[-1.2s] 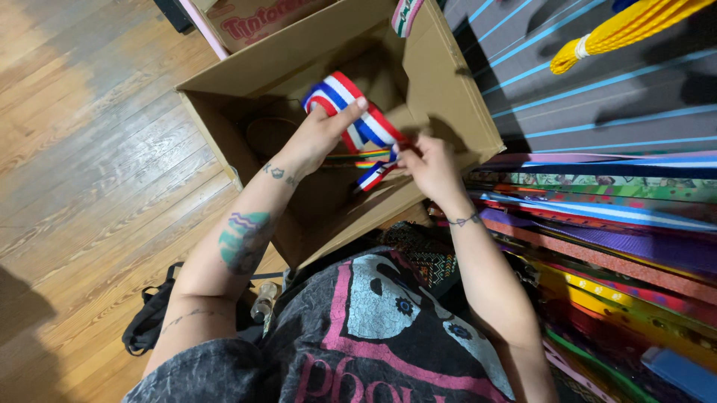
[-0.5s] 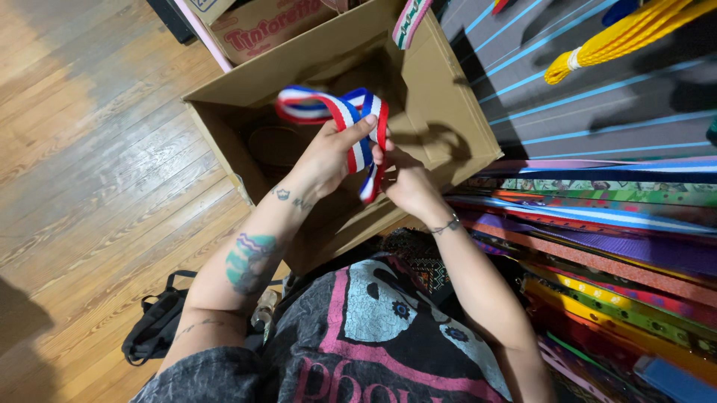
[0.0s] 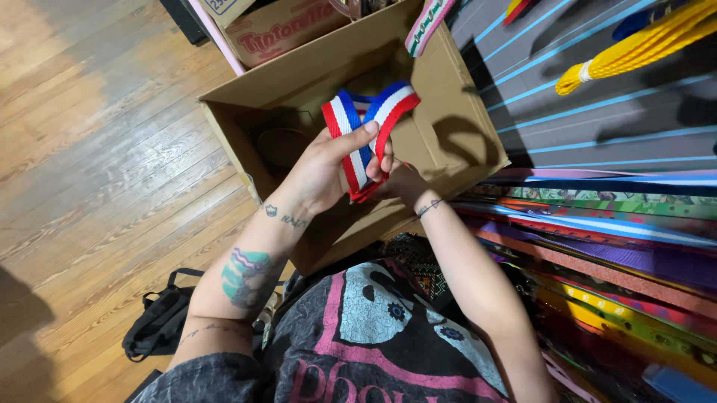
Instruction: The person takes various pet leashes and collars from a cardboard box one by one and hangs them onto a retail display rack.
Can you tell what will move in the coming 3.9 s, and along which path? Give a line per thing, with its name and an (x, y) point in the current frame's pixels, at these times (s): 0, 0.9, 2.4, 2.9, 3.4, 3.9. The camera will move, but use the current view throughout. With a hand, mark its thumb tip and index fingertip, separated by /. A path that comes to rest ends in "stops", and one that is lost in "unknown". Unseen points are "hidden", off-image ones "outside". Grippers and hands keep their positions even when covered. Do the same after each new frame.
red, white and blue striped leash: (358, 129) (335, 140) outside outside outside outside
left hand: (381, 125)/(384, 135) (375, 150)/(364, 148) outside outside outside outside
right hand: (367, 194)/(371, 172) (377, 169)/(400, 148) outside unknown

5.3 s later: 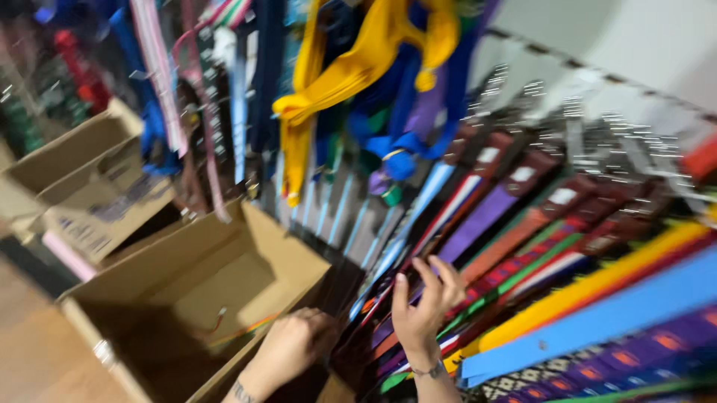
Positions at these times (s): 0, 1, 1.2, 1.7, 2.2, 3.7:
thin red, yellow and green striped leash: (244, 329) (244, 329) (244, 329) (253, 327) (240, 287) (451, 246)
left hand: (335, 333)/(339, 327) (214, 322)/(219, 308) (204, 338)/(206, 327) (234, 339)/(236, 348) (247, 311)/(250, 310) (453, 212)/(459, 202)
right hand: (407, 273)/(424, 259) (252, 328)/(251, 326) (255, 332)/(255, 330) (250, 336)/(252, 334) (269, 287)/(275, 283) (490, 164)/(525, 154)

